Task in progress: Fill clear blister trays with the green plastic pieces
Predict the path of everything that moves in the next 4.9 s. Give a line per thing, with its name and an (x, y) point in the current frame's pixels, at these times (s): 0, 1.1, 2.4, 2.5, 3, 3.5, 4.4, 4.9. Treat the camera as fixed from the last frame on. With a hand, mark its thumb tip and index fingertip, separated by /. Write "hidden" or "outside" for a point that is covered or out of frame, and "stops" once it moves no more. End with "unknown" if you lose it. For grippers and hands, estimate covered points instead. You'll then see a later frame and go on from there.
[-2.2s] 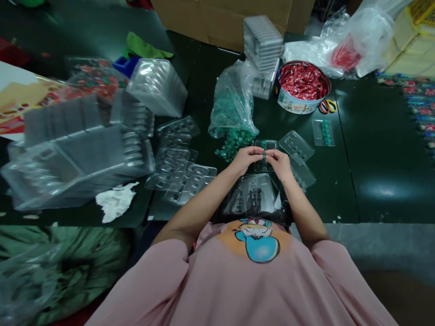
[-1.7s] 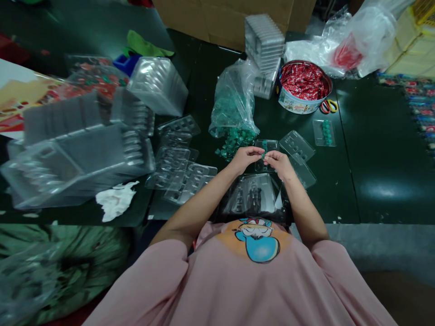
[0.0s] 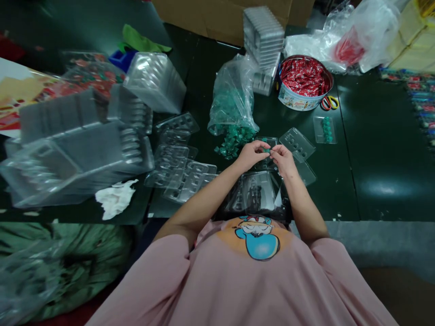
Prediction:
small green plastic piece: hidden hidden hidden hidden (245, 151) (255, 155) (257, 160) (256, 153)
left hand: (269, 155)/(270, 148) (263, 160)/(267, 158) (236, 160)/(240, 158) (235, 157)/(240, 158) (244, 154)/(246, 154) (256, 158)/(255, 152) (256, 164)/(257, 157) (256, 152)/(258, 144)
right hand: (269, 150)/(273, 150) (274, 154)/(274, 154) (263, 161)/(260, 158) (263, 158)/(259, 154) (260, 155)/(257, 149) (255, 159)/(254, 153) (254, 161)/(256, 160) (257, 155)/(259, 153)

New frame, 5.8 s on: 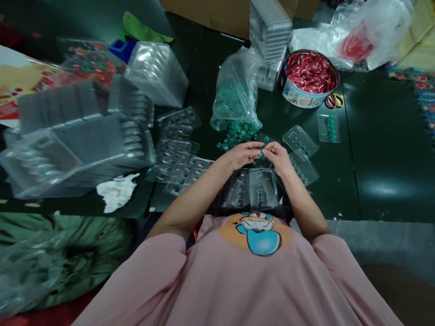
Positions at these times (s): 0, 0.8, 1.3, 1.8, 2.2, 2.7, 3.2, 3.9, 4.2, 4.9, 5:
clear blister tray: (266, 149) (266, 149) (266, 150) (266, 150) (267, 151) (266, 150) (316, 130) (326, 128) (330, 126) stops
small green plastic piece: (263, 150) (263, 150) (263, 150) (263, 150) (264, 150) (263, 150) (311, 133) hidden hidden hidden hidden
small green plastic piece: (262, 154) (258, 159) (260, 159) (262, 160) (262, 157) (262, 154) (309, 142) hidden hidden hidden hidden
left hand: (262, 153)/(263, 146) (254, 159)/(259, 155) (258, 156)/(259, 156) (259, 163)/(262, 161) (260, 166)/(264, 161) (261, 165)/(264, 165) (272, 159)/(279, 149) (244, 156)/(247, 150) (244, 158)/(247, 155) (225, 153)/(227, 144) (223, 153)/(228, 145)
right hand: (262, 150)/(265, 150) (263, 160)/(260, 159) (265, 162)/(261, 160) (267, 160)/(262, 159) (276, 155)/(272, 152) (279, 152)/(277, 145) (330, 130)/(329, 122) unknown

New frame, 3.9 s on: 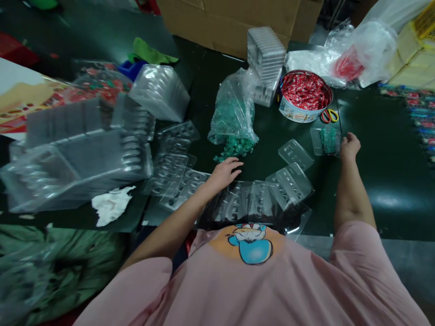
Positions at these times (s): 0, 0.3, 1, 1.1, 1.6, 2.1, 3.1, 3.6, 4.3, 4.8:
clear blister tray: (296, 155) (294, 156) (296, 160) (294, 160) (262, 168) stops
small green plastic piece: hidden hidden hidden hidden (218, 159) (246, 159) (253, 168) hidden hidden hidden
left hand: (240, 171)/(243, 165) (240, 172)/(244, 169) (222, 167)/(225, 157) (220, 167)/(225, 159) (216, 164)/(221, 157) (245, 163)/(245, 153) (252, 173)/(254, 171) (251, 173)/(255, 170) (247, 174)/(249, 174) (245, 162)/(247, 155)

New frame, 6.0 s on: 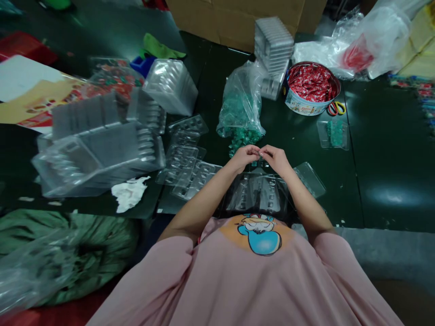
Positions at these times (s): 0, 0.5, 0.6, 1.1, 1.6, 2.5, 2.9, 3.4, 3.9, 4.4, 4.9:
left hand: (260, 159)/(260, 152) (261, 155)/(257, 153) (259, 155)/(255, 153) (261, 155)/(258, 152) (260, 157)/(258, 155) (260, 154)/(260, 152) (262, 155)/(263, 152) (263, 154)/(262, 151) (261, 155)/(259, 149) (269, 158)/(270, 149) (263, 158)/(269, 153)
right hand: (261, 154)/(259, 155) (272, 143)/(268, 147) (272, 142)/(269, 147) (262, 154)/(259, 152) (261, 154)/(257, 156) (264, 156)/(262, 155) (263, 156)/(263, 158) (264, 156)/(263, 155) (266, 158)/(267, 159) (268, 157)/(269, 157) (274, 154)/(274, 155)

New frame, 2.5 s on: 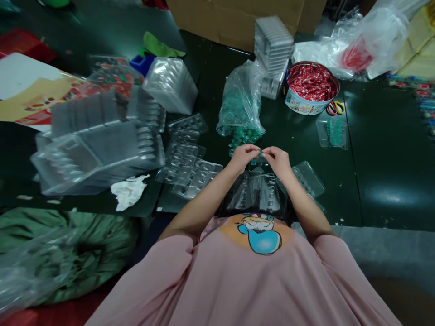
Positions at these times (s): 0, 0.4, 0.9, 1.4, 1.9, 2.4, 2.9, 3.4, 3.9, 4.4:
left hand: (260, 152)/(260, 151) (262, 153)/(262, 151) (262, 153)/(261, 150) (261, 153)/(259, 148) (269, 156)/(269, 148) (263, 157)/(268, 151) (261, 165)/(265, 165) (263, 160)/(265, 156) (231, 139)/(228, 137) (146, 96)/(144, 88)
right hand: (264, 154)/(262, 154) (263, 154)/(262, 156) (263, 154)/(263, 154) (266, 157)/(266, 157) (268, 155)/(269, 155) (274, 153)/(273, 154) (277, 152)/(277, 153) (269, 151)/(267, 153) (253, 156)/(255, 157) (247, 160)/(244, 158)

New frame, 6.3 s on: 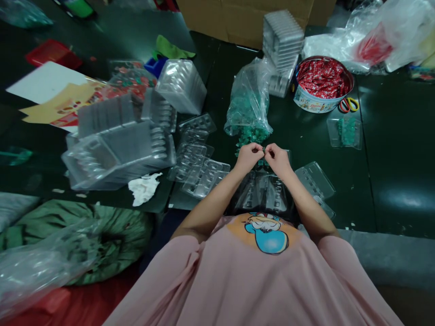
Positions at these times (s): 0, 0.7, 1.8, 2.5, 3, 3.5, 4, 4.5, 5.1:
left hand: (261, 153)/(262, 153) (261, 154)/(260, 153) (264, 158)/(263, 159) (255, 158)/(255, 160) (258, 157)/(256, 158) (260, 159)/(258, 160) (261, 161)/(260, 163) (266, 162)/(264, 150) (268, 159)/(266, 154)
right hand: (267, 153)/(266, 154) (265, 156)/(267, 155) (272, 157)/(272, 159) (263, 163)/(264, 165) (268, 155)/(270, 153) (262, 161)/(266, 159) (269, 158)/(265, 159) (271, 153)/(272, 153) (268, 157)/(268, 157)

